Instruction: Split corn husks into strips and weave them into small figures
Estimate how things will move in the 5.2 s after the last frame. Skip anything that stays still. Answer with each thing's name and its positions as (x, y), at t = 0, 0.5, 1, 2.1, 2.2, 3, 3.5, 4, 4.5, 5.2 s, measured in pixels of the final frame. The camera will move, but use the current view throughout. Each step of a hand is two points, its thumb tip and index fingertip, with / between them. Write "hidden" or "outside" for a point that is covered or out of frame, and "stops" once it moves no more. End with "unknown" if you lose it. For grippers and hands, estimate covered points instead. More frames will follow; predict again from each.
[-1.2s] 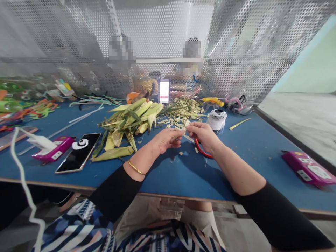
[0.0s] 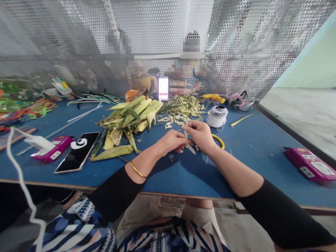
small woven corn husk figure: (187, 139) (187, 140) (185, 134) (180, 127) (179, 126) (178, 125) (181, 126) (183, 134) (182, 137) (177, 134)
left hand: (192, 141)/(184, 147) (192, 140)/(190, 146) (188, 127)/(184, 137) (182, 127)/(183, 128) (183, 127)/(183, 127) (183, 126)/(181, 124) (184, 127)/(181, 128) (188, 129)/(181, 135) (187, 137)/(183, 141) (182, 129)/(175, 137)
right hand: (184, 128)/(186, 131) (183, 127)/(185, 131) (182, 126)/(186, 129) (179, 132)/(184, 138) (180, 132)/(184, 138) (180, 133)/(186, 141) (182, 131)/(188, 138) (184, 125)/(189, 132) (182, 129)/(182, 133) (182, 132)/(186, 139)

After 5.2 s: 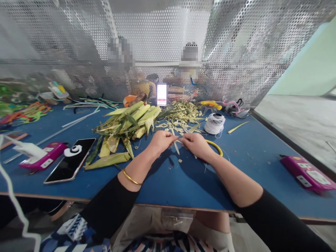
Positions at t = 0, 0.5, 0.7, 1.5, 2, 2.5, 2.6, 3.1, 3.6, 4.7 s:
small woven corn husk figure: (175, 141) (175, 137) (178, 144) (172, 134) (170, 134) (166, 136) (166, 136) (171, 137) hidden hidden
scissors with red and yellow handles: (201, 146) (201, 146) (201, 146) (201, 146) (201, 146) (201, 146) (201, 146) (200, 146) (199, 146) (220, 160)
wide pale green corn husk piece: hidden hidden hidden hidden (205, 112) (226, 102) (199, 111) (173, 132) (167, 128) hidden
left hand: (180, 136)/(173, 144) (175, 134)/(174, 138) (179, 142)/(177, 147) (169, 131)/(169, 135) (167, 131)/(167, 135) unknown
right hand: (180, 139)/(184, 147) (201, 126)/(196, 121) (200, 128)/(195, 124) (202, 124)/(200, 128) (210, 116)/(206, 117) (217, 112)/(214, 117) (203, 118)/(202, 124) (180, 142)/(184, 146) (212, 154)/(208, 151) (193, 133)/(193, 134)

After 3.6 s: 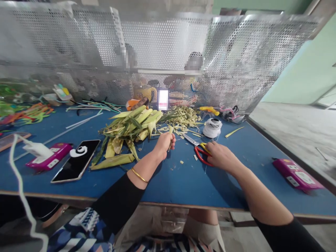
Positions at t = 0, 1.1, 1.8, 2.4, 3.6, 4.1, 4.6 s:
scissors with red and yellow handles: (200, 148) (219, 161) (219, 161) (219, 161) (226, 155) (217, 149) (239, 159)
left hand: (175, 138)/(174, 137) (183, 140)/(182, 142) (185, 145)/(187, 148) (181, 143)/(182, 145) (183, 142)/(182, 145) (183, 144)/(183, 146) (164, 126)/(165, 129)
right hand: (212, 157)/(208, 154) (194, 137)/(193, 138) (178, 166)/(178, 168) (209, 124)/(214, 119) (219, 159)/(217, 157) (207, 147)/(213, 153) (234, 161)/(234, 154)

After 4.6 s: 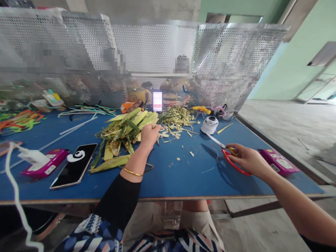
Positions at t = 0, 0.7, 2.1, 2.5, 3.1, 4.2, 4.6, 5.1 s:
small woven corn husk figure: hidden hidden (146, 117) (149, 115) (155, 116) (155, 119) (159, 122) (177, 137)
scissors with red and yellow handles: (228, 152) (236, 156) stops
wide pale green corn husk piece: hidden hidden (144, 119) (146, 118) (149, 119) (152, 123) (157, 124) (175, 135)
left hand: (159, 126)/(160, 129) (156, 132)/(155, 134) (151, 119)/(150, 123) (155, 120)/(153, 124) (159, 121)/(156, 125) (163, 124)/(158, 129) (167, 128)/(164, 132) (178, 141)/(176, 145)
right hand: (224, 154)/(225, 148) (212, 176)/(216, 159) (161, 142)/(158, 134) (189, 138)/(190, 137) (195, 139)/(197, 142) (165, 127)/(164, 127) (178, 118)/(178, 121) (180, 135)/(181, 137)

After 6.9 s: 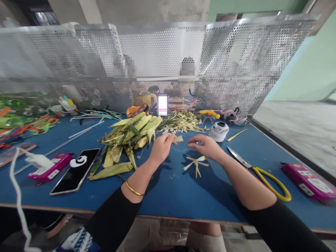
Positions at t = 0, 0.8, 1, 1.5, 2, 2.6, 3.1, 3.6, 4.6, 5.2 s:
wide pale green corn husk piece: (178, 139) (184, 140) (184, 140) (180, 144) (181, 147) (180, 146) (178, 144) (178, 141) stops
left hand: (172, 134)/(176, 139) (176, 135)/(175, 139) (181, 139)/(178, 141) (179, 143)/(176, 147) (179, 145)/(175, 150) (180, 145)/(175, 150) (178, 138)/(174, 144) (184, 138)/(178, 147) (182, 143)/(176, 150) (181, 143)/(177, 150)
right hand: (188, 146)/(188, 145) (190, 139)/(188, 138) (187, 140)/(185, 141) (182, 147)/(183, 146) (182, 151)/(182, 149) (184, 147)/(182, 146) (186, 151)/(178, 138) (182, 150)/(180, 146) (186, 149)/(184, 150) (184, 149)/(184, 154)

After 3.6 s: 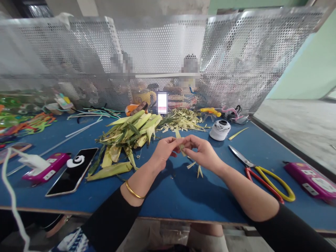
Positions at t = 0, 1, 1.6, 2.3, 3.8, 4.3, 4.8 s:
right hand: (184, 150)/(182, 146) (187, 148)/(185, 150) (185, 149)/(185, 153) (186, 145)/(186, 142) (187, 150)/(179, 146) (183, 147)/(181, 150) (185, 144)/(184, 148)

